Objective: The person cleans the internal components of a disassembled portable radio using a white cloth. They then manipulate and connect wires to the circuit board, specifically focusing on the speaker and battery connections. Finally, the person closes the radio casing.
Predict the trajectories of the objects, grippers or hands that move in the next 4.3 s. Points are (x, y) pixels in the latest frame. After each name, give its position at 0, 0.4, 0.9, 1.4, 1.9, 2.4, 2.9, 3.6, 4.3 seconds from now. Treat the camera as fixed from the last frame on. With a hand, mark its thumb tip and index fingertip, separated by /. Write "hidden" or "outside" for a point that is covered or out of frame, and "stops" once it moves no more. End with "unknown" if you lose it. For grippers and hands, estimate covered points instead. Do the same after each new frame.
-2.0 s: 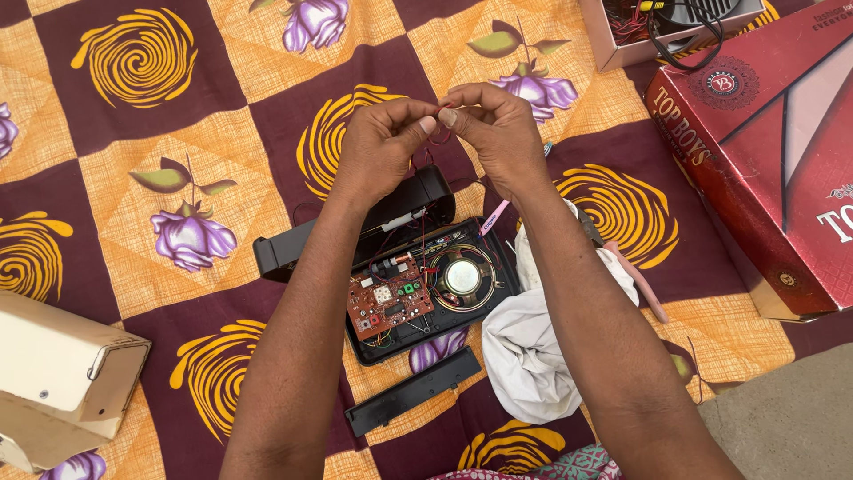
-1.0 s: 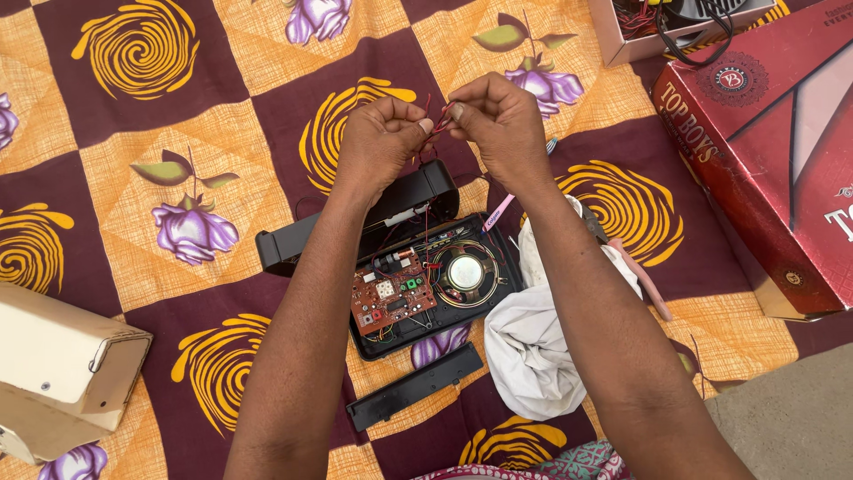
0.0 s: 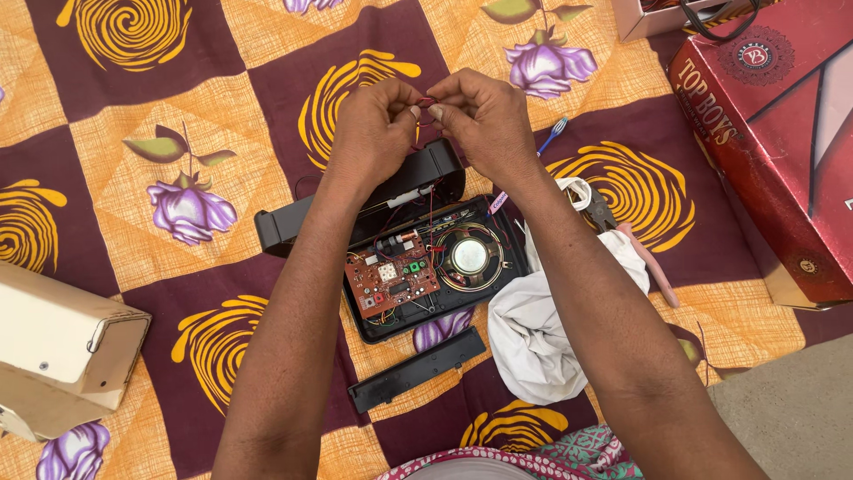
thin red wire: (426, 112) (427, 118) (428, 110) (426, 118) (433, 110) (436, 101) (440, 101) (442, 150) (442, 150)
left hand: (418, 110)/(421, 106) (421, 112)/(424, 118) (424, 103)/(423, 113) (424, 102)/(430, 98) (436, 133)/(432, 109) (425, 133)/(419, 131) (419, 140)/(413, 139) (421, 130)/(399, 102) (419, 190)/(418, 145)
right hand: (432, 107)/(430, 99) (437, 106)/(437, 96) (436, 107)/(438, 77) (433, 105)/(433, 105) (442, 84)/(448, 82) (458, 58)/(467, 63) (471, 56)/(476, 58) (512, 236)/(511, 208) (520, 294)/(522, 279)

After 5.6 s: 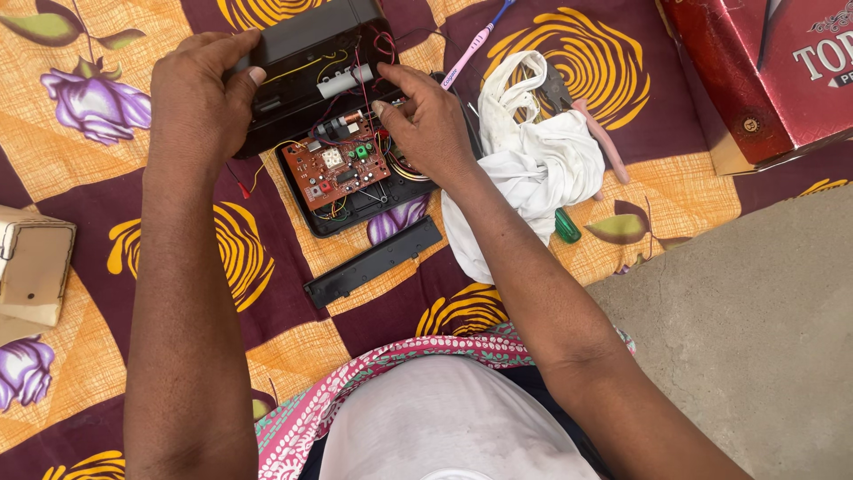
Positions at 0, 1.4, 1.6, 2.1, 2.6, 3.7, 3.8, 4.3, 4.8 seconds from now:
thin red wire: (381, 47) (371, 85) (372, 85) (370, 83) (370, 86) stops
left hand: (260, 71)/(254, 35) (308, 123)/(304, 125) (320, 122)/(314, 114) (314, 114)/(300, 97) (300, 120)/(295, 104) (315, 122)/(304, 101) stops
right hand: (380, 105)/(382, 66) (404, 130)/(398, 115) (394, 141)/(386, 121) (406, 118)/(395, 104) (411, 125)/(400, 107) (407, 149)/(394, 127) (408, 150)/(393, 128) (402, 142)/(391, 127) (399, 145)/(395, 131)

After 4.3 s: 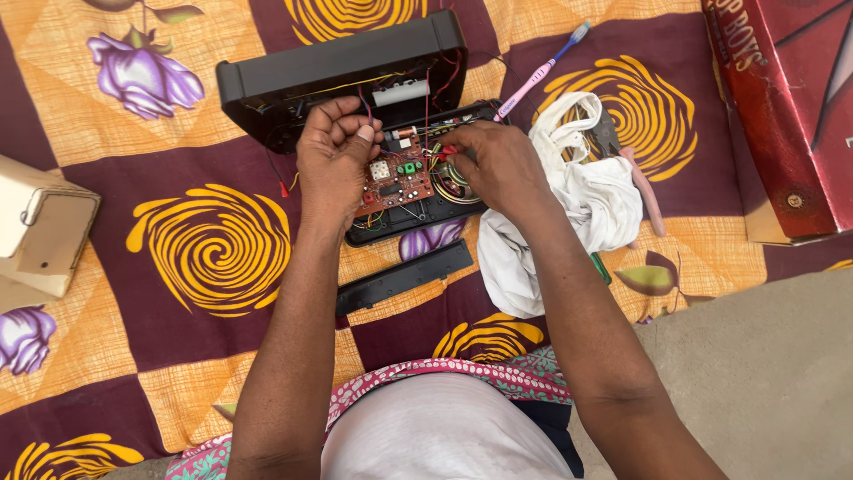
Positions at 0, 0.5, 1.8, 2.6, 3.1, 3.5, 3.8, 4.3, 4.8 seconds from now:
right hand: (452, 156)/(443, 139) (447, 158)/(446, 144) (449, 161)/(442, 144) (451, 160)/(442, 148) (444, 170)/(441, 149) (442, 170)/(444, 154) (444, 175)/(447, 152) (448, 165)/(451, 150) (447, 161)/(444, 156)

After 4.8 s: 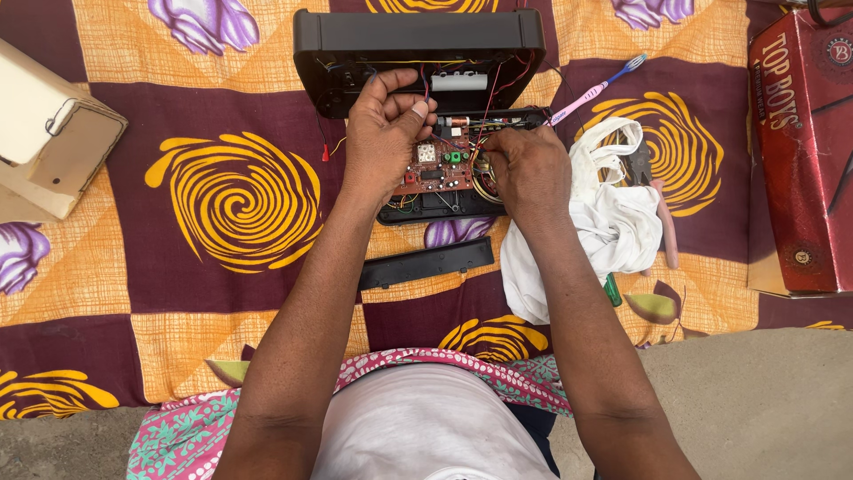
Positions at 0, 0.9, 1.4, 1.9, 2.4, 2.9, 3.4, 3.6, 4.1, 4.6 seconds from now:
right hand: (490, 154)/(489, 148) (489, 157)/(490, 153) (485, 162)/(486, 142) (488, 142)/(481, 131) (488, 148)/(482, 132) (480, 165)/(482, 151) (484, 162)/(488, 148) (484, 162)/(488, 149) (486, 165)/(487, 149) (485, 161)/(494, 152)

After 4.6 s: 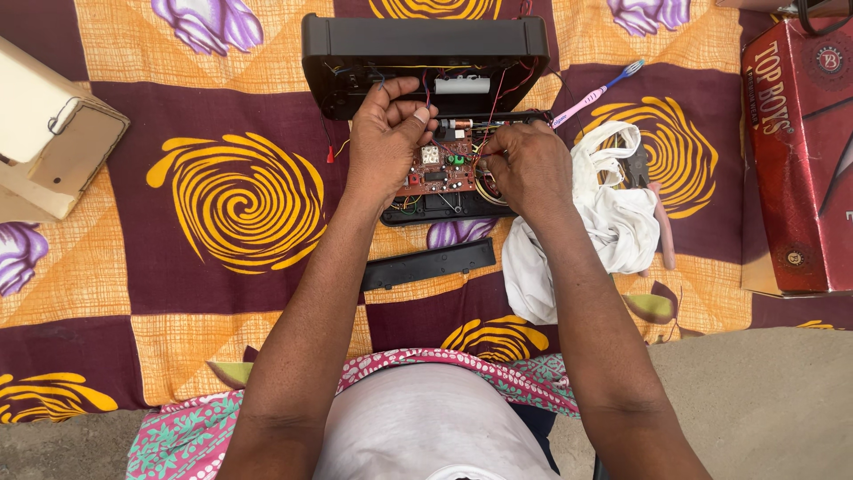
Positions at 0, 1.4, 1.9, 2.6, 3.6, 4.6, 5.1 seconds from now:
thin red wire: (497, 97) (500, 97) (500, 96) (503, 95) (504, 95) (512, 82) (504, 79)
left hand: (424, 111)/(417, 84) (417, 107)/(408, 79) (417, 106)/(407, 78) (418, 106)/(409, 78) (393, 168)/(379, 130) (309, 274)/(299, 239) (302, 262)/(294, 233)
right hand: (482, 163)/(491, 155) (499, 150)/(500, 145) (498, 156)/(494, 145) (492, 153)/(490, 144) (488, 163)/(498, 132) (486, 157)/(499, 137) (554, 217)/(572, 192)

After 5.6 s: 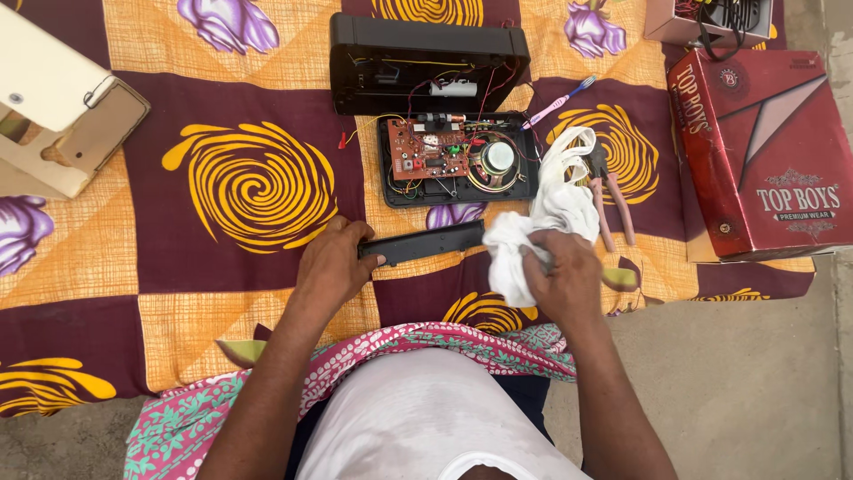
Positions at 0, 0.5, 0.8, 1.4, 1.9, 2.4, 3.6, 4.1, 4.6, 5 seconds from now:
black radio back casing: (428, 67) (428, 67) (428, 67) (428, 67) (428, 67) (428, 67) hidden (448, 70) (445, 76) (439, 69)
white cloth: (540, 236) (537, 239) (510, 223) (524, 189) (537, 205) (554, 231) (447, 70) (730, 95) (637, 62) (547, 118)
left hand: (380, 260)/(367, 236) (394, 211)/(375, 190) (404, 199)/(382, 175) (399, 193)/(381, 169) (399, 195)/(381, 171) (393, 196)/(380, 170) (347, 41)/(349, 17) (354, 33)/(357, 14) (359, 44)/(356, 28) (358, 38)/(354, 22)
right hand: (527, 251)/(534, 243) (523, 249)/(521, 232) (477, 214)/(484, 192) (503, 166)/(509, 140) (530, 192)/(523, 180) (538, 238)/(530, 226) (409, 60)/(380, 37) (709, 34)/(700, 9) (701, 42)/(696, 24) (581, 55)/(591, 68)

